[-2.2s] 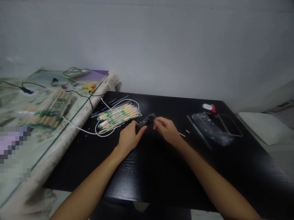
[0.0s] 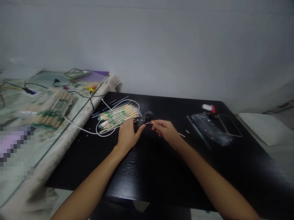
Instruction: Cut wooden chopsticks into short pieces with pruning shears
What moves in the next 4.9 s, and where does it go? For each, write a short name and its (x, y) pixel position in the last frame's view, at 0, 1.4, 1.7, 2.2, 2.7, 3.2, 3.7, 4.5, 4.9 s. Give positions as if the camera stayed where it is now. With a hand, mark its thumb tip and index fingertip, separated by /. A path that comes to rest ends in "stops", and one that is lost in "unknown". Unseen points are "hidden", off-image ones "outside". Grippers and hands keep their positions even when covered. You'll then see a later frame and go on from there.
left hand: (142, 124)/(136, 123) (146, 128)/(140, 129) (146, 128)/(141, 130) (146, 129)/(141, 130) (146, 127)/(142, 134) (142, 122)/(143, 134) (146, 127)/(141, 130) (147, 128)/(142, 132) (144, 123)/(143, 134)
right hand: (153, 125)/(150, 126) (154, 125)/(152, 128) (154, 125)/(151, 126) (154, 125)/(151, 126) (153, 125)/(149, 125) (154, 125)/(150, 118) (154, 125)/(152, 124) (154, 125)/(152, 125) (154, 124)/(150, 123)

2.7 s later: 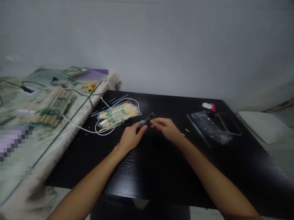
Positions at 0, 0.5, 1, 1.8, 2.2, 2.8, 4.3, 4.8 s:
black pruning shears: (144, 122) (142, 119) (145, 121) (145, 122) (143, 120) (136, 118) (139, 119) (140, 120)
wooden chopstick: (157, 125) (162, 133) (159, 126) (158, 124) (157, 123) (152, 130) stops
left hand: (146, 126)/(141, 133) (142, 120)/(142, 133) (146, 126)/(141, 129) (146, 127)/(142, 130) (144, 121)/(143, 133) (145, 125)/(142, 127) stops
right hand: (153, 123)/(149, 123) (154, 123)/(150, 117) (153, 123)/(152, 122) (154, 123)/(152, 123) (154, 123)/(150, 122) (148, 128)/(147, 127) (147, 128)/(148, 130) (150, 127)/(152, 135)

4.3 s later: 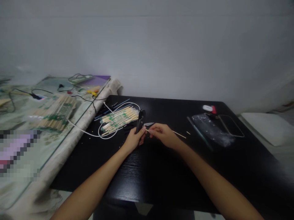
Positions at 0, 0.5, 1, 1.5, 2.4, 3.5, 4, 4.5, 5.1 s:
black pruning shears: (140, 122) (142, 123) (142, 123) (138, 121) (137, 121) (136, 122) (135, 120) (132, 119) (133, 119)
wooden chopstick: (153, 133) (153, 134) (152, 133) (171, 127) (171, 130) (180, 132) stops
wooden chopstick: (175, 132) (175, 132) (175, 132) (169, 128) (171, 131) (180, 133) stops
smartphone: (232, 126) (232, 126) (232, 126) (232, 126) (232, 126) (232, 126) hidden hidden (246, 123)
left hand: (147, 127)/(146, 134) (149, 128)/(147, 135) (148, 128)/(145, 135) (147, 130)/(145, 128) (145, 129)/(143, 129) (144, 126)/(142, 124) (143, 125)/(141, 124) stops
right hand: (148, 131)/(149, 133) (151, 130)/(153, 138) (148, 132)/(148, 133) (166, 125)/(164, 125) (168, 129)/(167, 129) (201, 124)/(198, 122) unknown

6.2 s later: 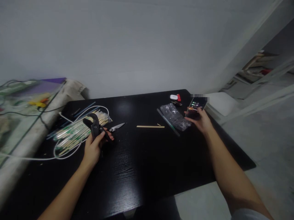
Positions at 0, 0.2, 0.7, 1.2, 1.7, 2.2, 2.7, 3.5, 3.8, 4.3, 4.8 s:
left hand: (105, 131)/(106, 129) (105, 131)/(106, 130) (107, 131)/(108, 130) (108, 131)/(108, 130) (105, 131)/(106, 136) stops

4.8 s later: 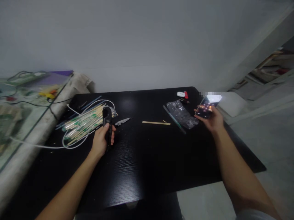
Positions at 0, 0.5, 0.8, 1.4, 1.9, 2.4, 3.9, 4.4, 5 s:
right hand: (209, 106)/(206, 105) (203, 115)/(206, 105) (204, 114)/(206, 105) (207, 107)/(204, 105) (203, 111)/(205, 105) (211, 107)/(207, 103) (199, 116)/(205, 103) (202, 113)/(203, 105) (206, 111)/(205, 105)

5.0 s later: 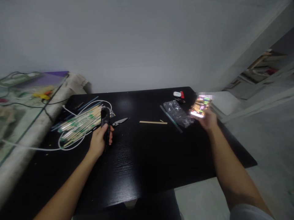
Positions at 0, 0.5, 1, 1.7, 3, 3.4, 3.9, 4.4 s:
right hand: (201, 110)/(200, 105) (209, 102)/(198, 103) (210, 102)/(197, 102) (201, 107)/(198, 104) (200, 109)/(199, 104) (199, 109)/(199, 104) (203, 105)/(198, 104) (210, 102)/(197, 103)

